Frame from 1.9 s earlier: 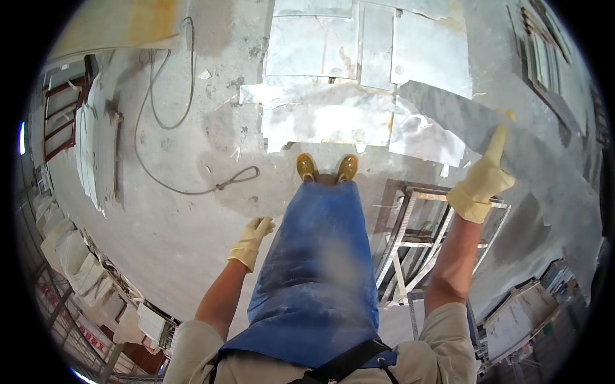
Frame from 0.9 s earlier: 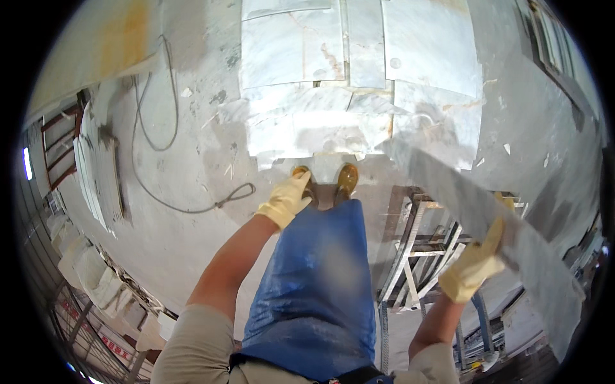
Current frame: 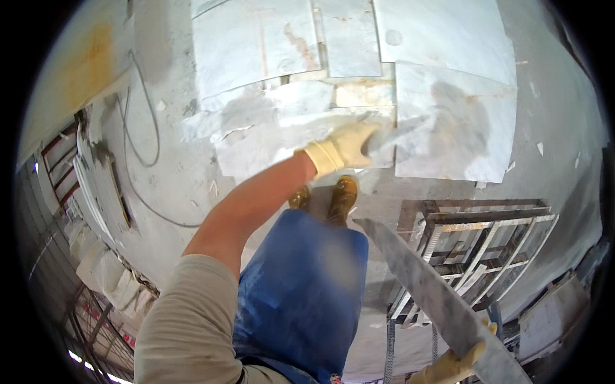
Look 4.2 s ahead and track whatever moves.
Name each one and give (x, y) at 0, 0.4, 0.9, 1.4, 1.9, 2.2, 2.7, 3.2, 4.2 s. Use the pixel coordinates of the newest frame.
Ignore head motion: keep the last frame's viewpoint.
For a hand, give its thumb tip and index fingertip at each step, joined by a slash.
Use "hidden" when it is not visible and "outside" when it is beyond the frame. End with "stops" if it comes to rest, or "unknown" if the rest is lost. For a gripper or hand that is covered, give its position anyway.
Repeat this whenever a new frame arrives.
long grey marble strip with a jagged edge: (447, 307) (410, 344) (212, 312) (156, 243) (152, 235) (159, 232) (169, 226) (187, 209) (189, 219)
triangular marble shard: (389, 136) (356, 220) hidden hidden hidden hidden hidden hidden hidden
long white veined marble strip: (267, 108) (267, 108) (267, 108) (267, 108) (267, 108) (267, 108) (265, 113) (302, 110) (285, 104)
left hand: (372, 157)/(383, 127) (361, 224)/(379, 208) (251, 273)/(288, 263) (208, 297)/(225, 283) (203, 301)/(217, 288) (206, 297)/(223, 291) (210, 297)/(227, 290) (214, 292)/(228, 285) (220, 298)/(233, 285)
right hand: (479, 335)/(492, 326) (495, 352)/(504, 312) (309, 268)/(318, 243) (189, 248)/(200, 234) (255, 159)/(250, 115) (255, 127)/(235, 96) (286, 124)/(269, 92) (306, 121)/(293, 88) (297, 110)/(279, 85)

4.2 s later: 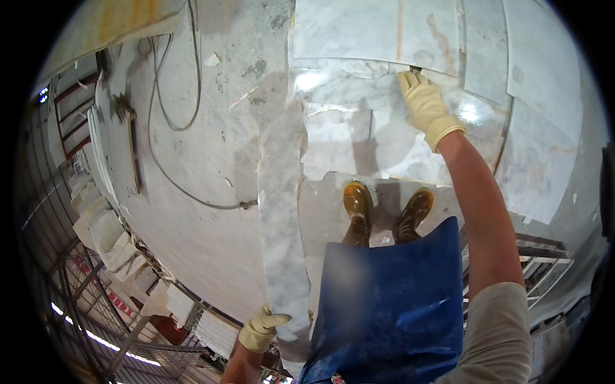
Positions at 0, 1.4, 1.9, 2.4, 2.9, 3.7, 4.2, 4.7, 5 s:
long grey marble strip with a jagged edge: (281, 226) (407, 211) (408, 165) (397, 146) (401, 143) (382, 139) stops
triangular marble shard: hidden (213, 238) (263, 274) (271, 280) (280, 281) (348, 265) (382, 220) (389, 186) (379, 154)
left hand: (287, 321)/(300, 303) (185, 218)/(220, 213) (246, 254)/(273, 258) (252, 263)/(279, 266) (258, 259)/(285, 265) (329, 239)/(357, 233) (282, 155)/(271, 137) (303, 124)/(296, 112) (303, 125)/(292, 116)
right hand: (414, 109)/(405, 75) (415, 228)/(408, 224) (451, 173)/(442, 168) (432, 158)/(419, 153) (417, 155)/(405, 164) (363, 286)/(362, 280) (379, 249)/(377, 242) (384, 216)/(386, 213) (391, 175)/(394, 169)

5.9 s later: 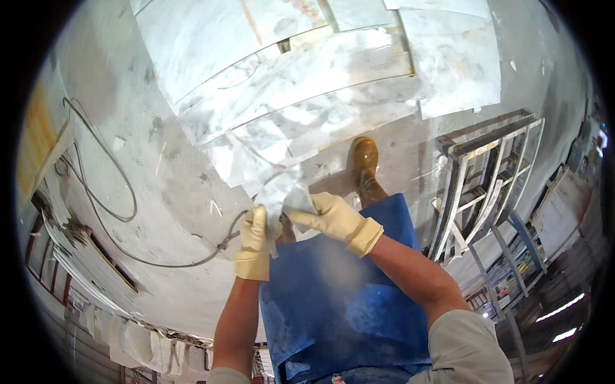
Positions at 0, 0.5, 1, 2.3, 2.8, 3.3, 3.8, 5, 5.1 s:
long grey marble strip with a jagged edge: (317, 117) (317, 117) (318, 115) (302, 136) (301, 142) (296, 141) (309, 136) (292, 142) (293, 141)
triangular marble shard: (296, 190) (338, 179) (418, 140) (503, 147) (470, 150) (454, 165) (442, 146) (433, 158) (432, 159)
narrow pointed marble shard: (272, 200) (316, 178) (431, 175) (491, 191) (471, 188) (459, 180) (453, 164) (451, 177) (449, 177)
left hand: (260, 206)/(271, 211) (319, 201)/(329, 198) (337, 128)/(337, 96) (231, 124)/(242, 136) (283, 134)/(297, 144) (296, 154)/(302, 159) (342, 144)/(341, 110) (347, 120)/(348, 102) (343, 125)/(345, 101)
right hand: (297, 218)/(296, 213) (339, 213)/(336, 203) (421, 192)/(416, 179) (486, 204)/(481, 186) (466, 200)/(463, 185) (454, 191)/(451, 177) (445, 180)/(446, 180) (443, 192)/(442, 188) (441, 195)/(441, 190)

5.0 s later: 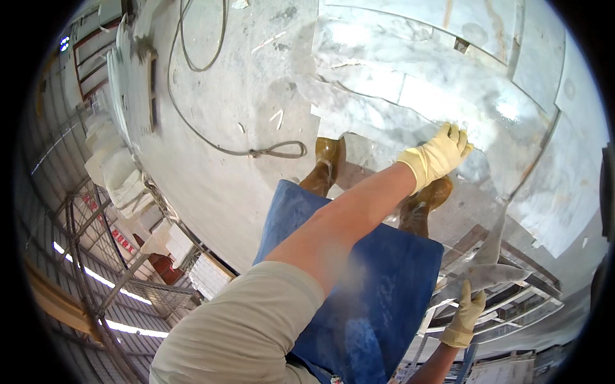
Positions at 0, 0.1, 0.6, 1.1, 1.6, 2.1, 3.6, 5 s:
triangular marble shard: (488, 250) (487, 250) (480, 235) (438, 186) (344, 133) (303, 149) (358, 101) (358, 101)
narrow pointed marble shard: (482, 277) (481, 276) (480, 264) (452, 214) (377, 155) (348, 108) (319, 105) (498, 197)
left hand: (457, 153)/(471, 140) (451, 153)/(470, 137) (373, 123)/(386, 94) (401, 161)/(400, 135) (347, 140)/(361, 135) (287, 134)/(301, 130) (334, 133)/(343, 130) (306, 85)/(313, 95)
right hand: (466, 283)/(468, 279) (464, 283)/(465, 279) (459, 276)/(463, 277) (433, 232)/(436, 225) (359, 197)/(395, 176) (356, 145)/(371, 118) (346, 133)/(341, 100) (462, 220)/(490, 219)

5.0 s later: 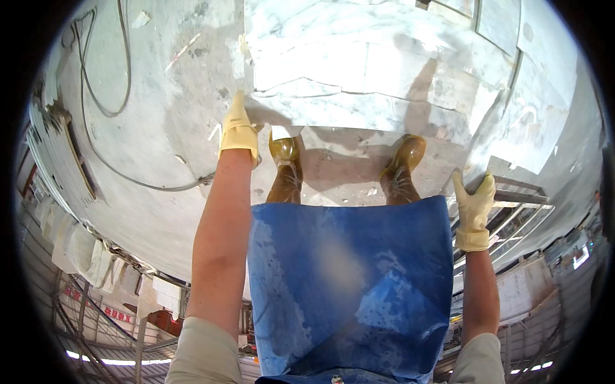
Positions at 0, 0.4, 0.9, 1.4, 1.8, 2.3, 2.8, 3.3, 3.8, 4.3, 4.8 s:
long grey marble strip with a jagged edge: (356, 111) (353, 111) (403, 91) stops
narrow pointed marble shard: (483, 144) (471, 148) (465, 180) (311, 380) outside (359, 348) (328, 331) (296, 327) (193, 334) (67, 242) hidden
left hand: (239, 89)/(248, 97) (233, 90)/(244, 93) (238, 143)/(239, 132) (294, 379)/(334, 357) outside (168, 347)/(173, 321) (144, 321)/(146, 313) (136, 283)/(142, 274) (77, 228)/(85, 217) unknown
right hand: (457, 176)/(481, 166) (445, 183)/(471, 171) (448, 223)/(470, 206) outside/(337, 383) outside (343, 352)/(346, 342) (305, 336)/(314, 327) (285, 335)/(297, 327) (191, 336)/(205, 330) (147, 327)/(172, 322) unknown

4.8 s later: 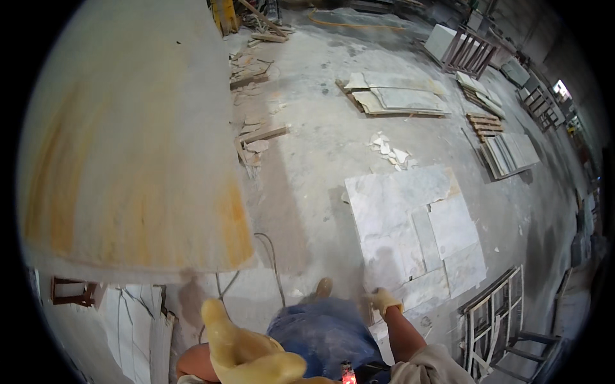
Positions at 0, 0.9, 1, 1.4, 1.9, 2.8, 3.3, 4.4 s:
narrow pointed marble shard: (369, 291) (360, 207) (357, 194) (347, 130) (352, 80) (348, 42) (347, 29) (296, 14)
left hand: (296, 366)/(266, 353) (246, 16)/(265, 4) (269, 19)/(283, 9) (296, 49)/(298, 46) (319, 40)/(320, 39) (327, 9)/(328, 9) (317, 4)/(317, 4) outside
right hand: (366, 297)/(374, 297) (353, 217)/(358, 225) (351, 204)/(355, 212) (344, 127)/(349, 135) (349, 83)/(355, 88) (356, 58)/(359, 61) (347, 31)/(349, 33) (300, 14)/(301, 15)

